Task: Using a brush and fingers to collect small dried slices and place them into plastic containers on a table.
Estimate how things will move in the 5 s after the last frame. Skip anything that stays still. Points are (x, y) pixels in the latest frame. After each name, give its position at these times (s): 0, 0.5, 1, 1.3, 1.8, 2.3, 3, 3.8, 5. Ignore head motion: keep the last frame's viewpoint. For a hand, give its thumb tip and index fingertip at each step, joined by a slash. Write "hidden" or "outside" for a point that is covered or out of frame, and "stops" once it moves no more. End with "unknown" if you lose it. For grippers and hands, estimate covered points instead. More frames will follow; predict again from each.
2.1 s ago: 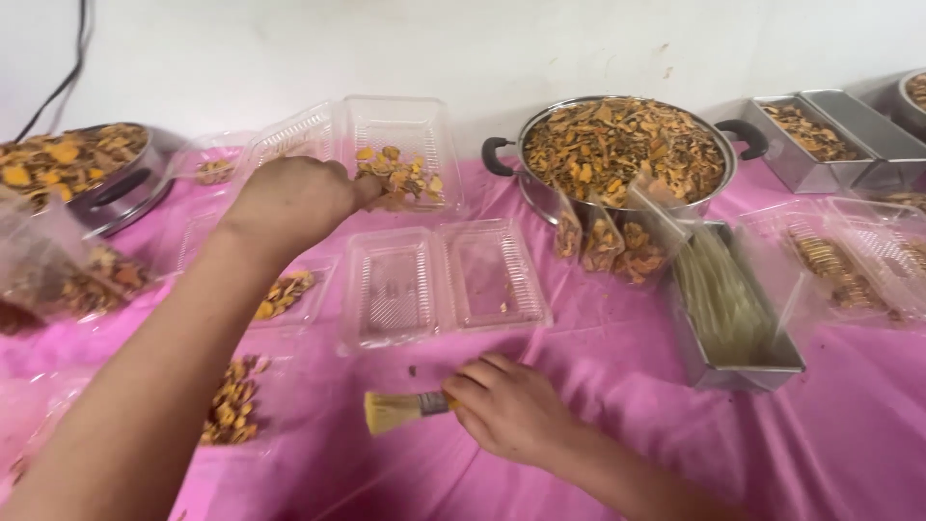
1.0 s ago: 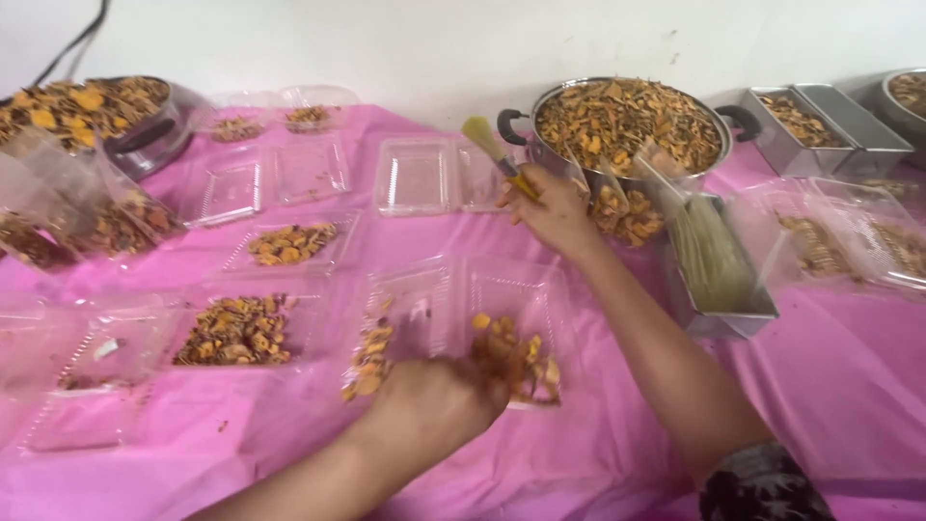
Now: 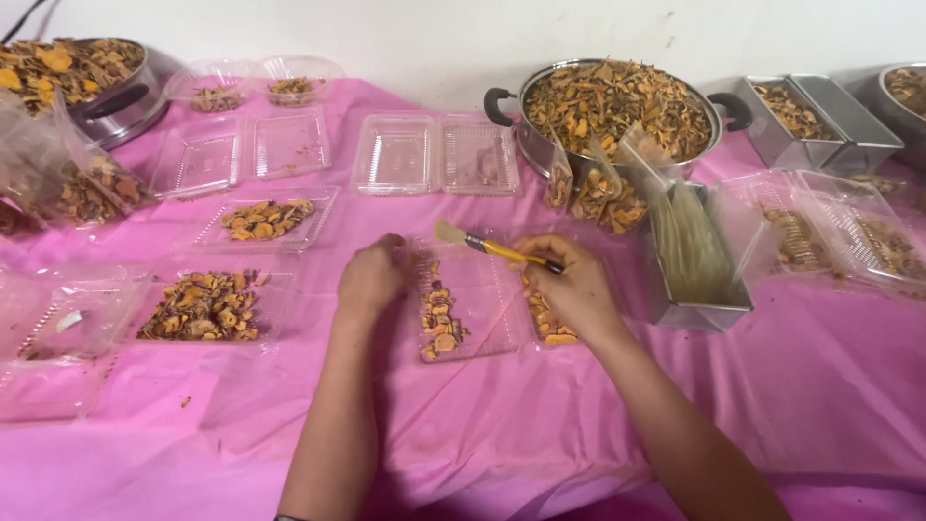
yellow-handled brush: (495, 249) (455, 278) (490, 254) (507, 254) (527, 250) (472, 246) (477, 238) (466, 268) (472, 246)
left hand: (409, 253)/(401, 243) (402, 252)/(403, 240) (395, 247)/(396, 239) (386, 242)/(383, 224) (371, 424)/(369, 416) (370, 412)/(381, 390) (416, 267)/(423, 254) (394, 262)/(395, 257) (400, 256)/(396, 245)
right hand: (527, 264)/(521, 241) (491, 289)/(474, 269) (537, 241)/(534, 229) (543, 240)/(551, 221) (561, 229)/(569, 220) (498, 238)/(500, 234) (514, 213)/(504, 213) (494, 229)/(484, 226) (495, 227)/(487, 232)

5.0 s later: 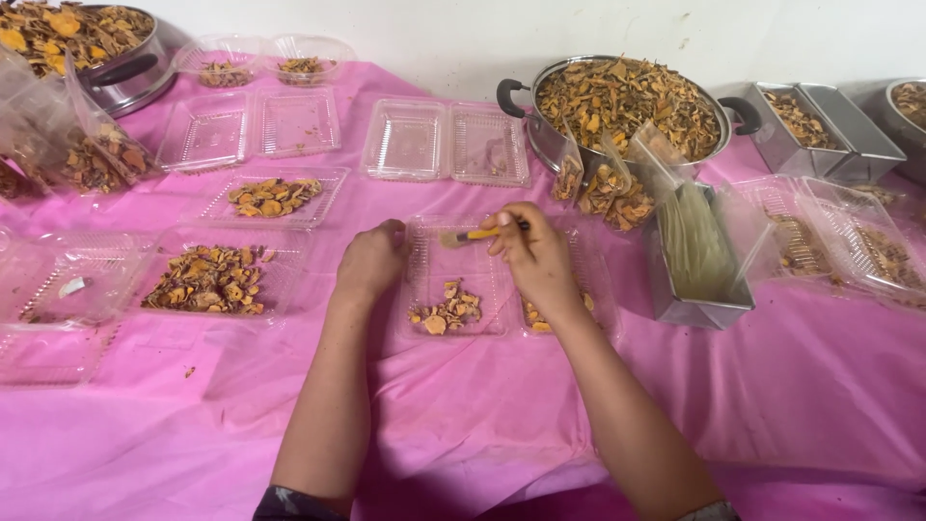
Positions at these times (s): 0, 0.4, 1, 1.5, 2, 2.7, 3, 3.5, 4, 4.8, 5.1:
yellow-handled brush: (483, 233) (479, 227) (475, 226) (498, 245) (518, 256) (525, 236) (530, 236) (529, 240) (543, 228) (513, 302) (506, 299)
left hand: (407, 242)/(403, 230) (412, 250)/(399, 242) (411, 250)/(400, 239) (407, 252)/(399, 237) (419, 249)/(399, 230) (446, 266)/(444, 271) (451, 242)/(456, 249) (424, 232)/(423, 225) (474, 314)/(475, 309) (469, 242)/(485, 237) (467, 243)/(483, 241)
right hand: (507, 214)/(498, 220) (496, 225)/(485, 228) (496, 220)/(497, 204) (522, 208)/(529, 178) (572, 194)/(561, 170) (576, 192)/(570, 176) (592, 197)/(580, 187) (575, 194)/(569, 188) (571, 188)/(579, 183) (564, 316)/(562, 308) (551, 310)/(549, 300)

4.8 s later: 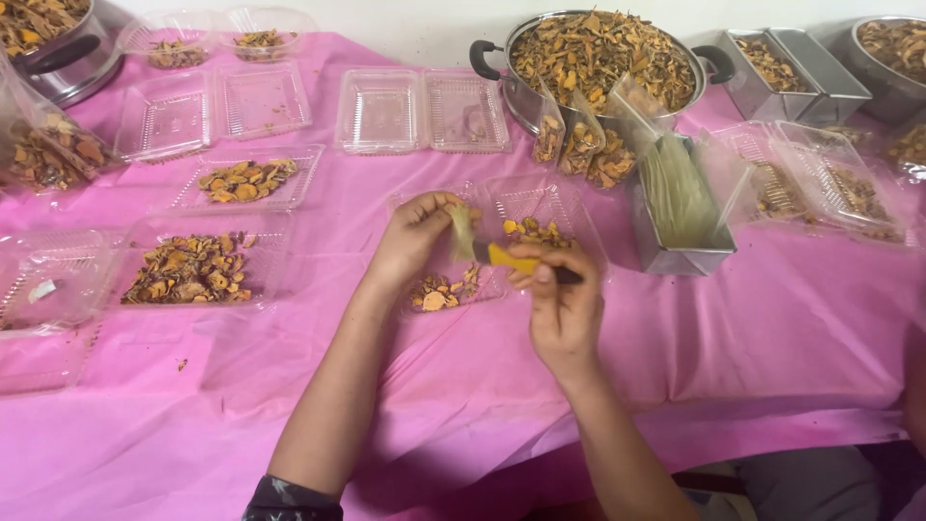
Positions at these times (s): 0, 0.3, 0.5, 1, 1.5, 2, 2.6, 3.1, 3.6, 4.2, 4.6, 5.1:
yellow-handled brush: (509, 259) (503, 256) (513, 245) (576, 286) (602, 268) (499, 273) (588, 279) (541, 266) (543, 277) (620, 285) (535, 289) (543, 273)
left hand: (458, 207)/(474, 201) (456, 209)/(472, 205) (445, 198)/(458, 201) (416, 203)/(419, 188) (459, 229)/(462, 227) (444, 195)/(448, 188) (467, 272)/(467, 270) (474, 230)/(484, 228) (416, 209)/(415, 204) (471, 280)/(473, 273) (474, 255)/(482, 253) (469, 243)/(481, 242)
right hand: (561, 268)/(558, 261) (549, 262)/(545, 254) (551, 267)/(553, 255) (632, 298)/(638, 289) (661, 295)/(667, 282) (526, 267)/(529, 257) (648, 289)/(650, 276) (597, 299)/(600, 285) (590, 283)/(589, 273) (688, 305)/(692, 294) (585, 305)/(588, 299) (583, 295)/(589, 285)

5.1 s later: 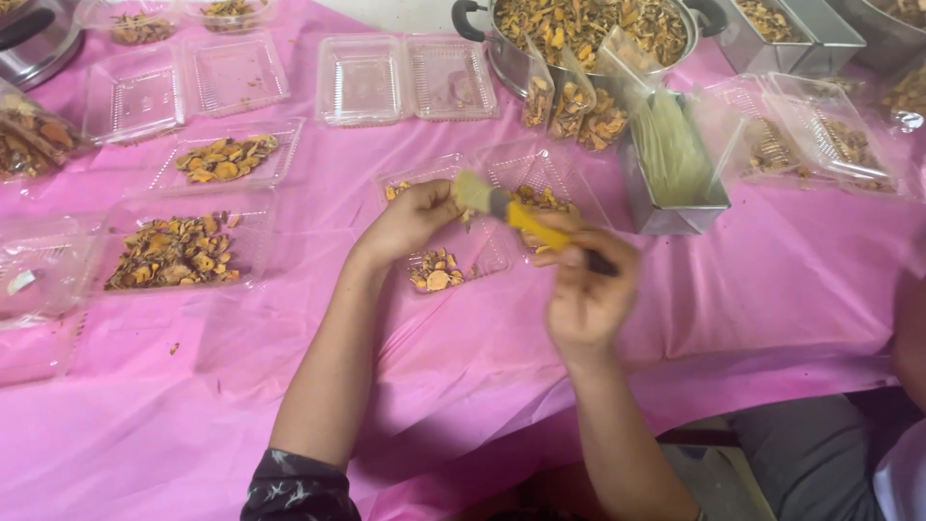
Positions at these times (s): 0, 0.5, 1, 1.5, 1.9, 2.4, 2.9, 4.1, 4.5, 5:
yellow-handled brush: (532, 224) (557, 247) (583, 241) (557, 233) (525, 232) (559, 249) (573, 250) (535, 245) (569, 247) (536, 250)
left hand: (456, 206)/(468, 204) (402, 190)/(397, 170) (442, 254)/(443, 251) (457, 193)/(465, 189) (460, 188)/(469, 185) (417, 206)/(416, 203) (452, 246)/(454, 240) (397, 170)/(397, 167) (466, 264)/(461, 243) (467, 219)/(475, 207)
right hand: (574, 244)/(580, 234) (604, 249)/(607, 238) (637, 242)/(640, 234) (608, 259)/(610, 245) (586, 252)/(588, 239) (614, 253)/(618, 241) (630, 254)/(633, 243) (588, 250)/(591, 239) (624, 253)/(630, 242) (594, 264)/(602, 255)

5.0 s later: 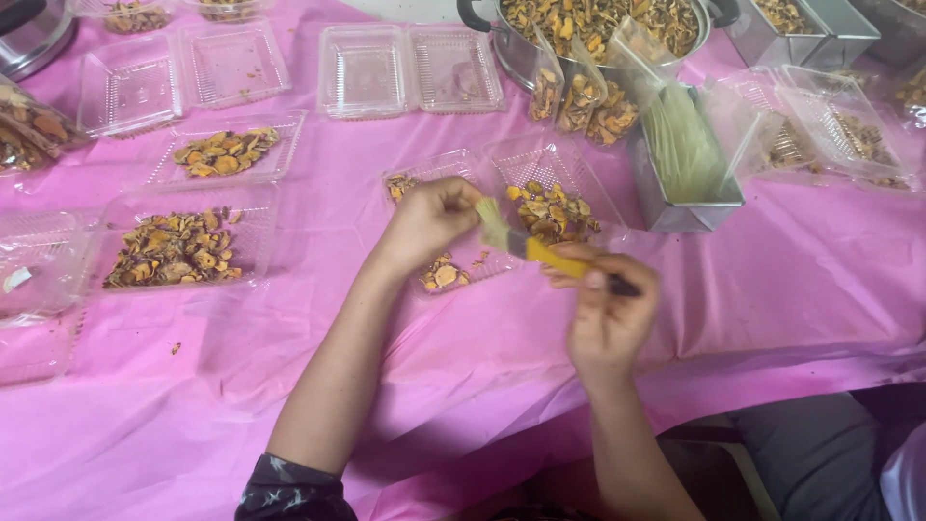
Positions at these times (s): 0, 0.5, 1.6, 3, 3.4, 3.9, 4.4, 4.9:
yellow-handled brush: (551, 256) (550, 258) (574, 241) (660, 244) (547, 258) (583, 253) (547, 260) (553, 273)
round dried orange slice: (446, 274) (446, 274) (467, 209) (431, 216) stops
left hand: (478, 221)/(486, 210) (408, 189)/(415, 173) (467, 214)/(475, 212) (438, 268)/(432, 276) (457, 212)/(466, 208) (413, 188)/(418, 187) (456, 288)/(444, 252) (456, 266)/(455, 263)
right hand: (612, 271)/(619, 262) (604, 268)/(604, 257) (625, 265)/(626, 252) (726, 253)/(736, 253) (594, 265)/(597, 254) (636, 260)/(639, 250) (579, 267)/(585, 257) (586, 287)/(588, 276)

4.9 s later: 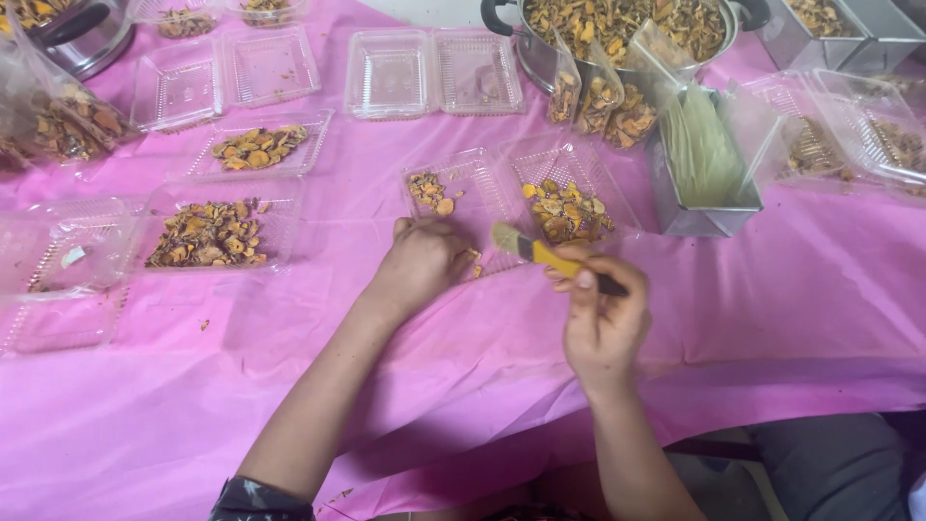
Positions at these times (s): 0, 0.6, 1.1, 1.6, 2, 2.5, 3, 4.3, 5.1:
yellow-handled brush: (554, 260) (553, 247) (595, 248) (480, 250) (488, 257) (546, 245) (555, 275) (584, 264) (586, 253)
left hand: (466, 256)/(466, 254) (482, 197)/(486, 193) (446, 201)/(444, 177) (418, 195)/(395, 192) (411, 197)/(403, 191) (458, 265)/(457, 238) (484, 284)/(490, 261) (490, 300)/(517, 274) (502, 236)/(509, 229)
right hand: (586, 275)/(589, 265) (598, 252)/(604, 243) (652, 264)/(655, 253) (511, 259)/(510, 248) (522, 253)/(522, 243) (570, 249)/(574, 241) (576, 279)/(580, 273) (629, 269)/(635, 260) (633, 285)/(640, 274)

